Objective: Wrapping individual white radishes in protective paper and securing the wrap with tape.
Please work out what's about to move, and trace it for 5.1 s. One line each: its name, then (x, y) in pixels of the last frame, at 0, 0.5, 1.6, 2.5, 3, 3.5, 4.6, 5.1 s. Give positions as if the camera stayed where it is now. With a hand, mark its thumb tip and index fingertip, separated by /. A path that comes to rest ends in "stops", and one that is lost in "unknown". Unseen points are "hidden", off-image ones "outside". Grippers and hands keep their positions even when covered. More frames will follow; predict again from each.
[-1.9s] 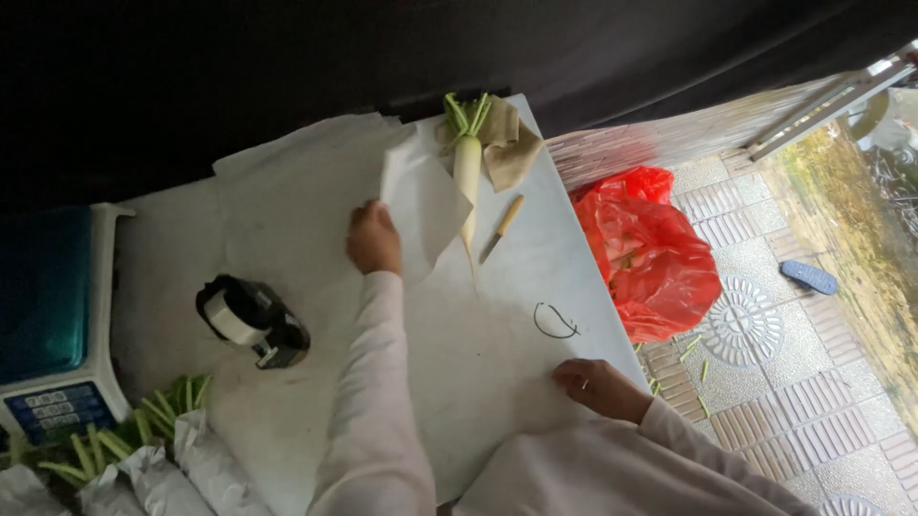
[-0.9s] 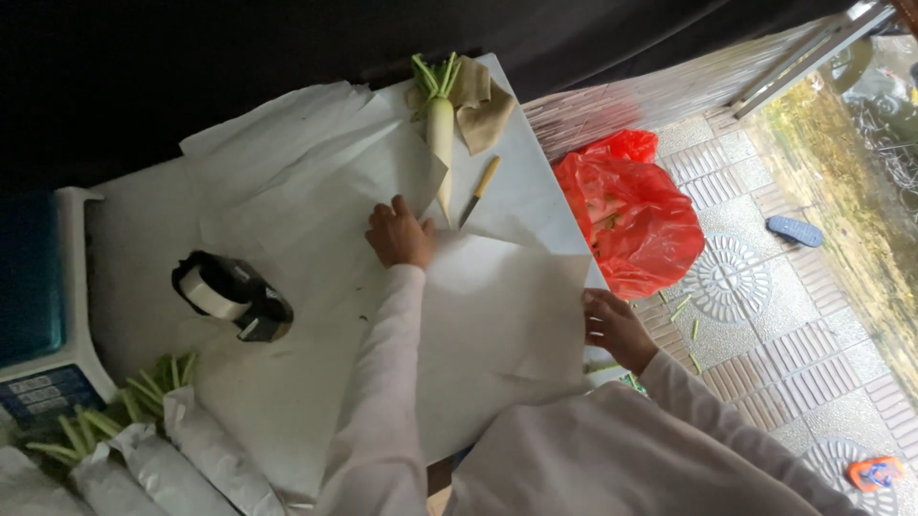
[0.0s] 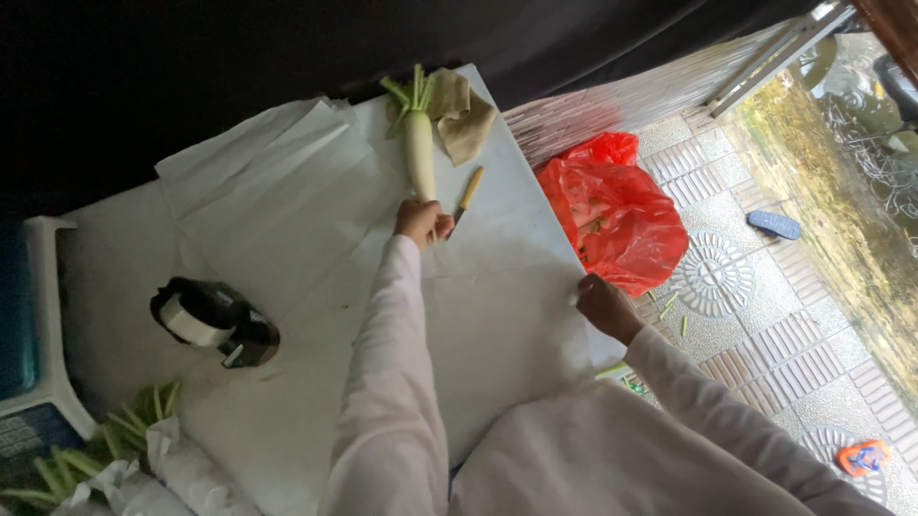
white radish with green stalks: (420, 161) (441, 160) (455, 239) (439, 242) (439, 241) (477, 225) (552, 261) (565, 291)
yellow-handled knife: (465, 201) (481, 195) (560, 213) (527, 220) (589, 198) (523, 216) stops
left hand: (442, 211)/(443, 212) (446, 210)/(437, 206) (493, 237)/(485, 229) (477, 246)/(468, 237) (476, 244)/(465, 231) (515, 240)/(522, 235) (505, 253)/(488, 241) (513, 257)/(509, 251)
right hand: (578, 298)/(580, 282) (510, 210)/(495, 193) (567, 256)/(561, 243) (549, 256)/(525, 221) (582, 232)/(591, 197) (518, 241)/(514, 215) (535, 292)/(545, 226) (564, 309)/(547, 250)

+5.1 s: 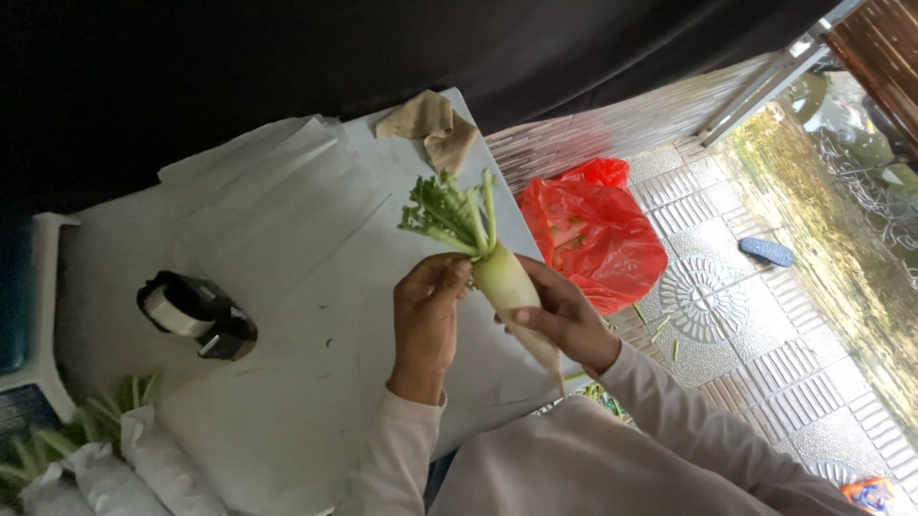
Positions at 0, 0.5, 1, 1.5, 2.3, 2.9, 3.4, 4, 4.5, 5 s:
white radish with green stalks: (514, 297) (538, 287) (508, 309) (465, 326) (395, 368) (393, 353) (383, 345) (389, 341) (393, 338) (393, 311)
white wrapping paper sheet: (485, 358) (485, 358) (485, 358) (424, 341) (402, 325) (397, 326) (410, 315) (428, 316) (422, 316) (416, 302)
left hand: (469, 265)/(466, 260) (779, 435)/(647, 311) (409, 379)/(359, 376) (388, 379)/(381, 380) (353, 387)/(365, 394) (350, 373)/(366, 370) (385, 346)/(389, 339) (382, 329)/(388, 322) (381, 341)/(386, 333) (396, 320)/(391, 303)
right hand: (512, 314)/(500, 259) (566, 269)/(503, 262) (496, 313)/(489, 290) (461, 318)/(444, 307) (405, 382)/(384, 350) (405, 371)/(404, 357) (411, 345)/(396, 333) (422, 365)/(400, 334) (426, 354)/(403, 323) (415, 331)/(397, 297)

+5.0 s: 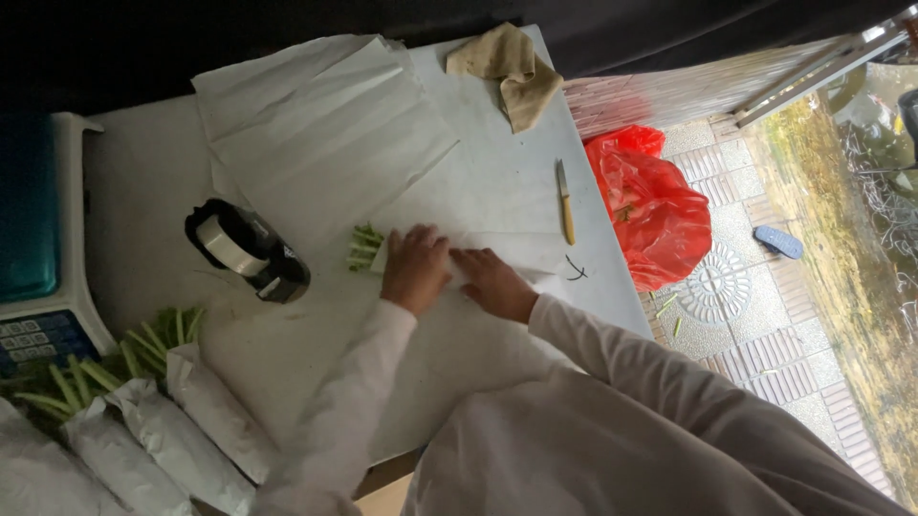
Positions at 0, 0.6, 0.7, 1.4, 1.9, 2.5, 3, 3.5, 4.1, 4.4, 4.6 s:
white radish with green stalks: (442, 262) (416, 248) (411, 247) (518, 255) (512, 268) (568, 230) (561, 275) (551, 288) (540, 268) (534, 261) (528, 278)
white wrapping paper sheet: (466, 255) (438, 246) (431, 251) (497, 293) (503, 299) (489, 265) (559, 293) (547, 306) (534, 284) (533, 280) (527, 298)
left hand: (445, 272)/(441, 254) (445, 235)/(413, 234) (437, 239)/(413, 230) (465, 247)/(483, 235) (479, 235)/(484, 257) (550, 307)/(526, 255) (541, 358)/(524, 337) (495, 407)/(518, 398) (527, 334)/(452, 258) (535, 312)/(502, 295) (545, 347)/(539, 322)
right hand: (463, 286)/(448, 248) (457, 307)/(436, 259) (476, 307)/(452, 281) (486, 257)/(472, 240) (488, 247)/(498, 196) (542, 213)/(529, 172) (576, 252)/(549, 214) (598, 200)/(603, 201) (562, 190)/(576, 214) (612, 193)/(540, 170) (664, 190)/(516, 147)

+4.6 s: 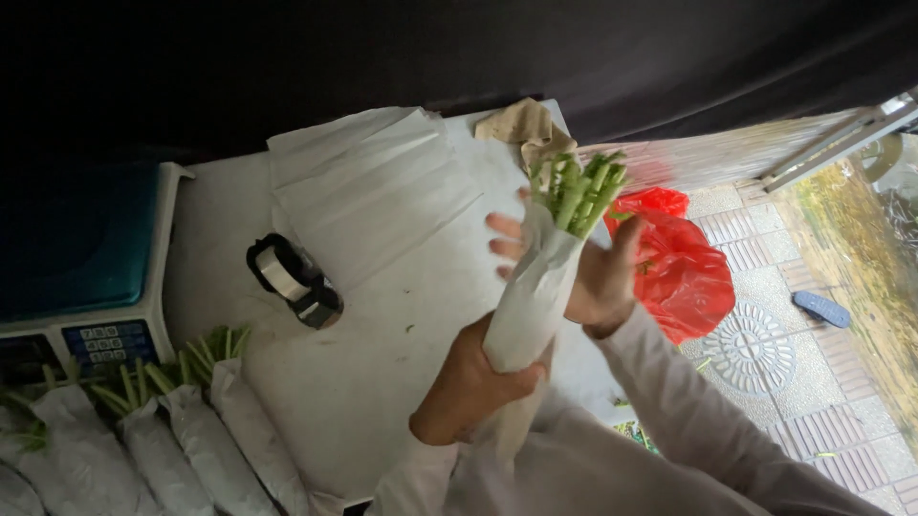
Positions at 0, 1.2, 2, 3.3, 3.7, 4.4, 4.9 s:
white radish with green stalks: (528, 305) (519, 299) (507, 322) (424, 234) (341, 289) (350, 342) (370, 329)
white wrapping paper sheet: (524, 318) (513, 313) (498, 337) (428, 257) (357, 303) (365, 351) (391, 345)
left hand: (541, 367)/(537, 345) (520, 355)/(489, 306) (462, 424)/(460, 456) (453, 408)/(459, 434) (333, 322)/(314, 310) (344, 311)/(337, 307) (344, 347)/(370, 341)
right hand: (639, 230)/(518, 195) (512, 265)/(513, 250) (518, 250)/(532, 257) (393, 254)/(392, 250) (328, 311)/(324, 303) (345, 368)/(332, 368) (363, 355)/(345, 347)

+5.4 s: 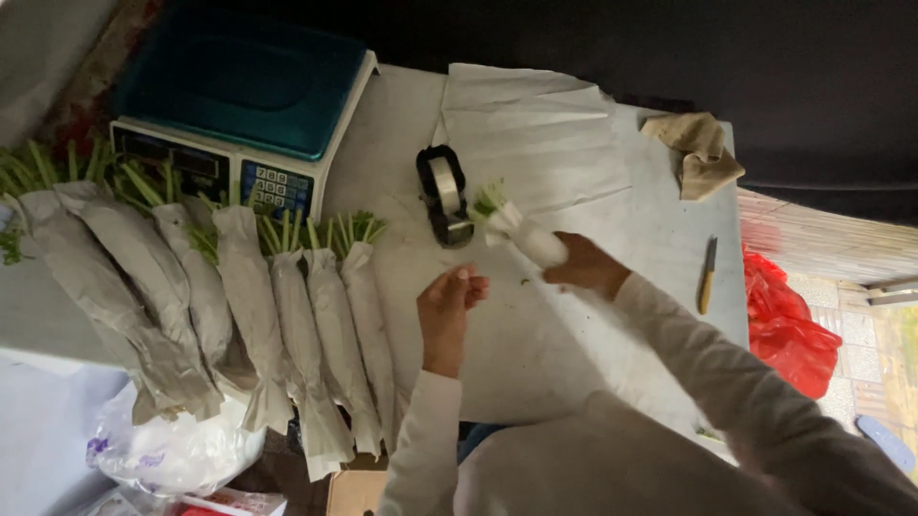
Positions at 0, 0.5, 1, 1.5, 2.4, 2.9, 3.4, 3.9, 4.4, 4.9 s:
white radish with green stalks: (549, 249) (535, 274) (508, 251) (502, 254) (521, 283) (515, 293) (511, 293) (532, 305) (557, 292) (556, 274)
white wrapping paper sheet: (545, 248) (527, 273) (502, 253) (495, 256) (515, 284) (509, 294) (506, 296) (525, 308) (561, 295) (561, 280)
left hand: (466, 273)/(480, 275) (469, 269)/(484, 267) (473, 289)/(486, 286) (466, 283)/(463, 272) (461, 252)/(457, 237) (453, 247)/(448, 260) (453, 262)/(454, 284) (481, 281)/(477, 295) (477, 289)/(506, 321) (494, 274)/(496, 278)
right hand: (542, 279)/(535, 253) (543, 293)/(521, 251) (521, 269)/(494, 233) (518, 274)/(493, 247) (538, 300)/(512, 285) (532, 304)/(512, 292) (528, 310)/(507, 292) (553, 317)/(517, 286) (549, 322)/(527, 286) (544, 319)/(522, 289)

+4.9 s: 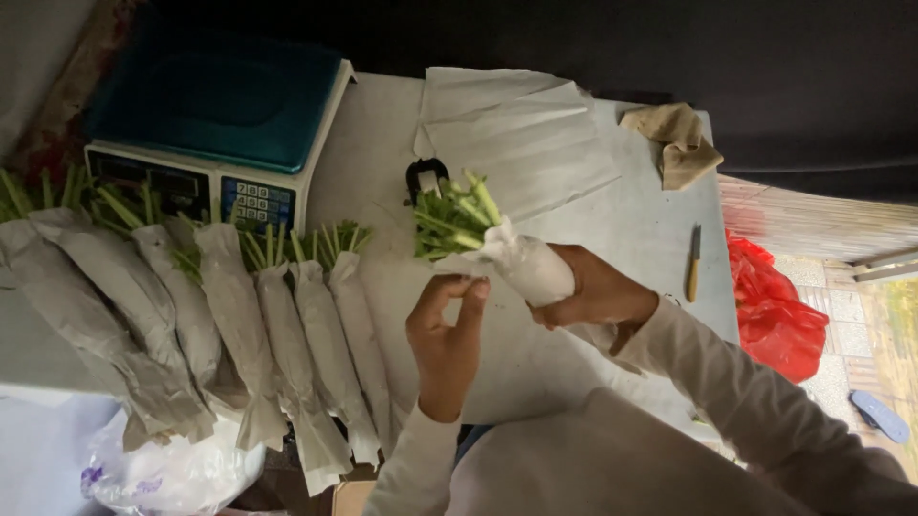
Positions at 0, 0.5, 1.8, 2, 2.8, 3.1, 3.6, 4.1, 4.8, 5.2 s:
white radish with green stalks: (544, 277) (525, 282) (530, 266) (536, 311) (485, 259) (494, 253) (502, 282) (511, 270) (522, 266) (513, 252)
white wrapping paper sheet: (549, 282) (529, 286) (520, 277) (524, 318) (470, 243) (480, 236) (489, 265) (495, 257) (495, 271) (486, 263)
left hand: (482, 281)/(484, 285) (478, 282)/(485, 288) (499, 315)/(480, 310) (493, 336)/(487, 330) (450, 261)/(442, 247) (448, 257)/(444, 247) (437, 270)/(432, 254) (456, 290)/(467, 295) (456, 287)/(468, 290) (459, 294)/(468, 293)
right hand: (534, 322)/(511, 293) (514, 313)/(517, 276) (546, 298)/(544, 268) (533, 340)/(508, 290) (462, 259)/(454, 249) (482, 266)/(472, 267) (489, 298)/(463, 294) (502, 305)/(487, 277) (514, 288)/(486, 267) (506, 278)/(486, 265)

